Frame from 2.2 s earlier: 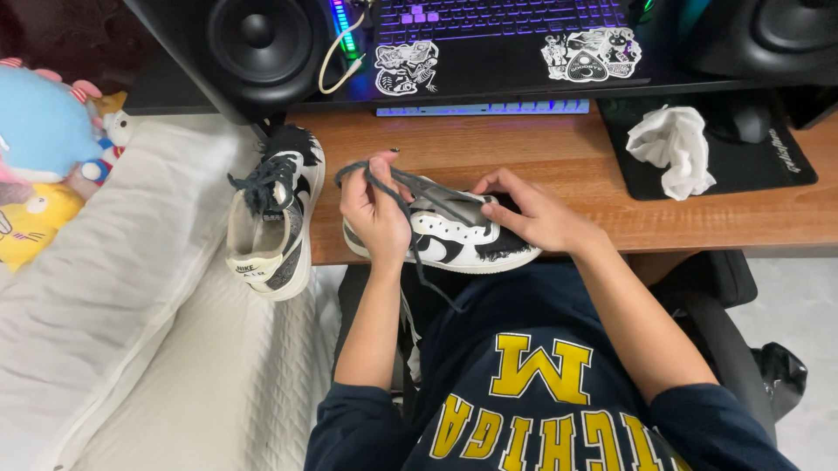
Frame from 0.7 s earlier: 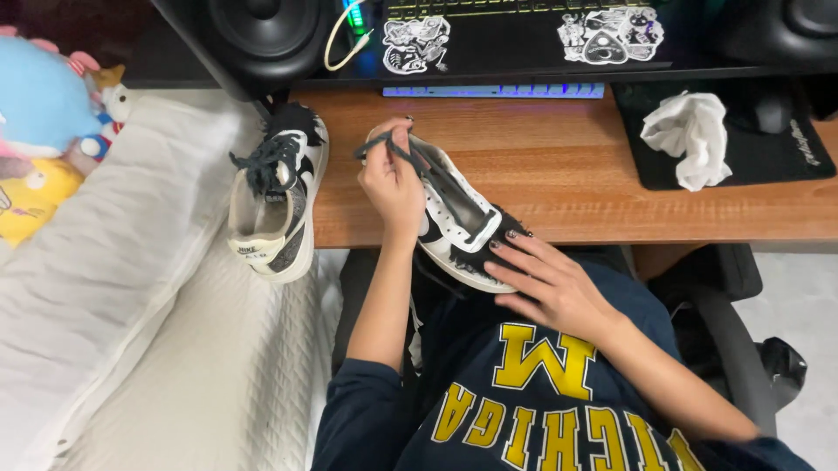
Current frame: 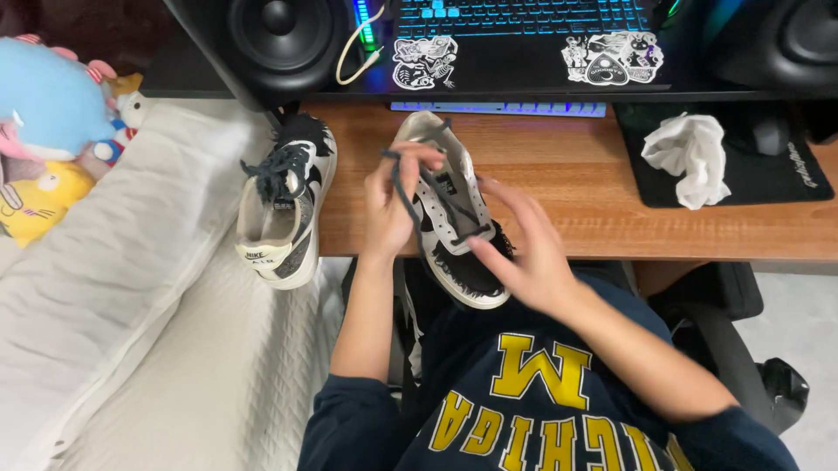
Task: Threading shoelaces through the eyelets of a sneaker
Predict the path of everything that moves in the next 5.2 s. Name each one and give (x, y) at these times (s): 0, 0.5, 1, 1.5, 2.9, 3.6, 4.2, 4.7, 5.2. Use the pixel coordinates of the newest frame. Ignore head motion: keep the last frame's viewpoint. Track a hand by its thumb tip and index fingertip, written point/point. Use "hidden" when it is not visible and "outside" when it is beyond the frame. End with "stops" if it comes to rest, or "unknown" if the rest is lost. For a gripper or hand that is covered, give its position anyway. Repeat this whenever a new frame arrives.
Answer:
dark gray shoelace: (429, 199) (468, 223) (479, 222) (517, 209) (556, 218) (547, 215) (559, 192) stops
left hand: (412, 154)/(444, 156) (411, 166)/(436, 189) (314, 257)/(321, 277) (473, 214)/(462, 205) (476, 213)/(491, 220) (472, 212)/(482, 212) (472, 208)/(481, 200) stops
right hand: (472, 240)/(485, 184) (590, 132)/(576, 173) (610, 147)/(619, 190) (440, 323)/(402, 328) (626, 157)/(616, 153) (523, 180)/(511, 162) (501, 196)/(494, 192) (495, 202)/(491, 197) (496, 204)/(493, 197)

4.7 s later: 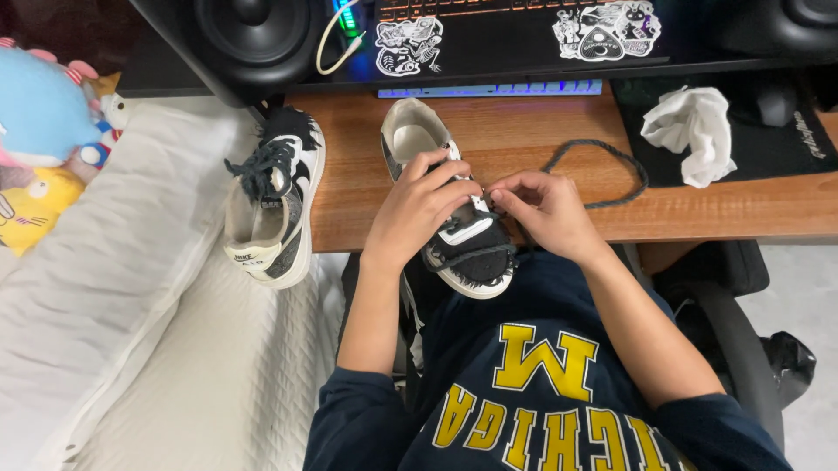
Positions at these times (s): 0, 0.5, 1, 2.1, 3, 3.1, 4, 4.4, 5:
dark gray shoelace: (557, 181) (557, 179) (559, 180) (565, 180) (524, 203) (534, 197) (566, 180) stops
left hand: (467, 195)/(474, 191) (469, 196)/(472, 188) (473, 194)/(469, 181) (450, 195)/(439, 202) (460, 197)/(442, 195) (460, 194)/(446, 195) (455, 199)/(434, 210) (432, 170)/(423, 185) (452, 183)/(433, 182)
right hand: (491, 195)/(487, 190) (492, 196)/(489, 189) (483, 194)/(479, 188) (741, 110)/(714, 64) (547, 164)/(558, 159) (490, 200)/(494, 174) (457, 202)/(463, 190) (460, 204)/(463, 189) (463, 205)/(465, 197)

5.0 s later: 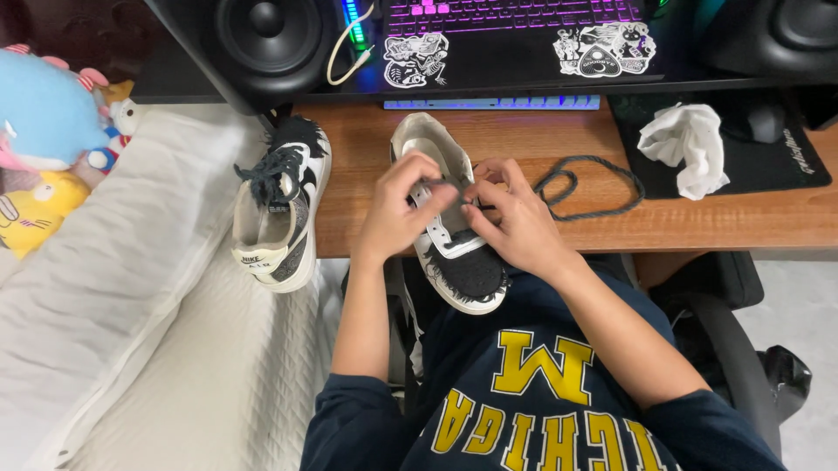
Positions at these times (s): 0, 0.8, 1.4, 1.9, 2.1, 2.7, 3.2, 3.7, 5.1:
dark gray shoelace: (560, 186) (554, 187) (548, 191) (545, 188) (546, 181) stops
left hand: (455, 189)/(437, 188) (432, 170)/(425, 182) (472, 201)/(454, 195) (464, 188)/(449, 197) (421, 159)/(420, 174) (479, 211)/(454, 204) (449, 187)/(439, 193) (411, 157)/(424, 170) (466, 207)/(466, 186)

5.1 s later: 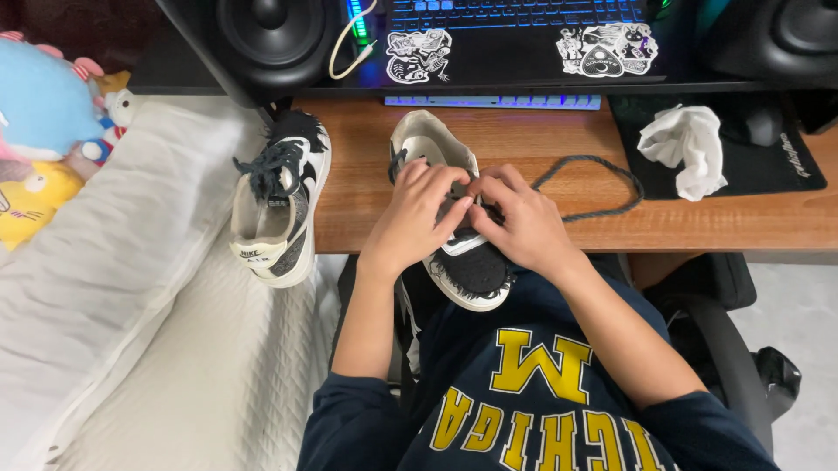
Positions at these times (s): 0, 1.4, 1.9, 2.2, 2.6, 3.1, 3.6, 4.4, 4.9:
black and white sneaker: (450, 212) (449, 211) (450, 211) (449, 211) (449, 211) (449, 210) (451, 211) (480, 197) (481, 195)
dark gray shoelace: (545, 178) (489, 222) (484, 220) (474, 220) (471, 220) (464, 214) (486, 221) (524, 180) (531, 178)
left hand: (470, 204)/(469, 183) (469, 209)/(458, 205) (465, 207)/(457, 205) (437, 198)/(430, 207) (424, 194)/(411, 200) (409, 172)/(393, 179) (408, 161)/(414, 149) (494, 199)/(494, 191) (474, 176)/(479, 172)
right hand: (469, 212)/(470, 199) (502, 221)/(500, 214) (473, 219)/(466, 201) (477, 210)/(467, 198) (479, 212)/(477, 205) (489, 213)/(481, 205) (546, 218)/(556, 197) (540, 206)/(532, 199) (524, 212)/(518, 203)

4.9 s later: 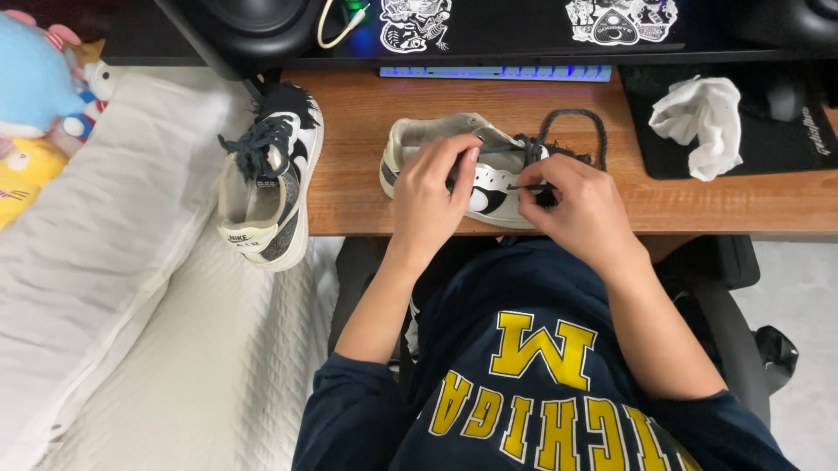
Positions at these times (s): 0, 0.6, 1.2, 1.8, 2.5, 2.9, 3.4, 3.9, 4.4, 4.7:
black and white sneaker: (482, 173) (487, 169) (485, 171) (489, 176) (488, 184) (481, 188) (476, 191) stops
dark gray shoelace: (537, 154) (541, 149) (537, 151) (529, 164) (514, 195) (519, 202) (502, 205) (512, 201) (479, 198) (478, 197)
left hand: (475, 152)/(481, 147) (496, 189)/(505, 165) (512, 189)/(505, 173) (508, 198)/(497, 191) (493, 225)/(485, 196) (499, 207)/(466, 197) (473, 202)/(450, 196) (470, 208)/(450, 198) (489, 213)/(456, 196) (487, 204)/(459, 194)
right hand: (527, 191)/(522, 182) (517, 194)/(515, 188) (523, 210)/(525, 168) (508, 184)/(513, 175) (513, 181)/(517, 167) (560, 141)/(558, 116) (557, 250)/(556, 237) (605, 159)/(589, 142) (493, 199)/(495, 191) (495, 194)/(502, 187)

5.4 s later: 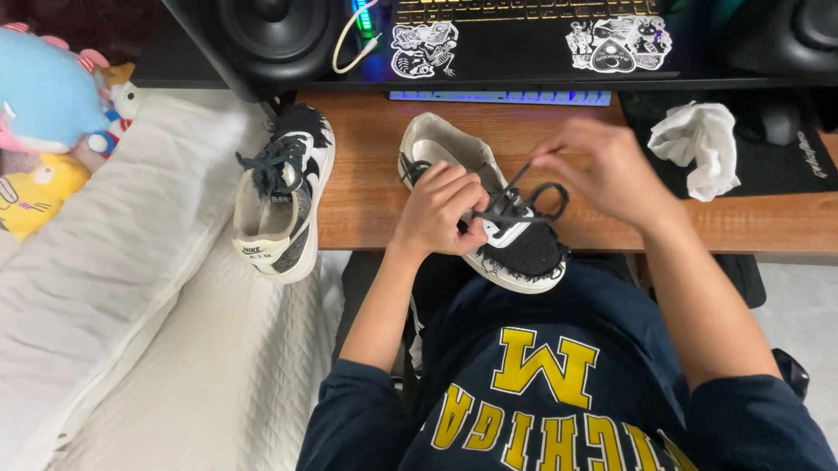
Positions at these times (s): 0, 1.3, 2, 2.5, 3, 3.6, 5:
dark gray shoelace: (511, 207) (484, 213) (511, 184) (476, 215) (483, 207) (495, 204) (507, 199)
left hand: (478, 218)/(474, 213) (459, 212)/(458, 213) (461, 213)/(449, 216) (466, 220)/(455, 214) (472, 224)/(458, 213) (468, 221)/(458, 211) (484, 191)/(469, 192)
right hand: (533, 166)/(533, 161) (478, 211)/(487, 202) (604, 105)/(608, 110) (478, 214)/(482, 204) (499, 195)/(503, 191) (520, 181)/(513, 164) (543, 171)/(526, 171)

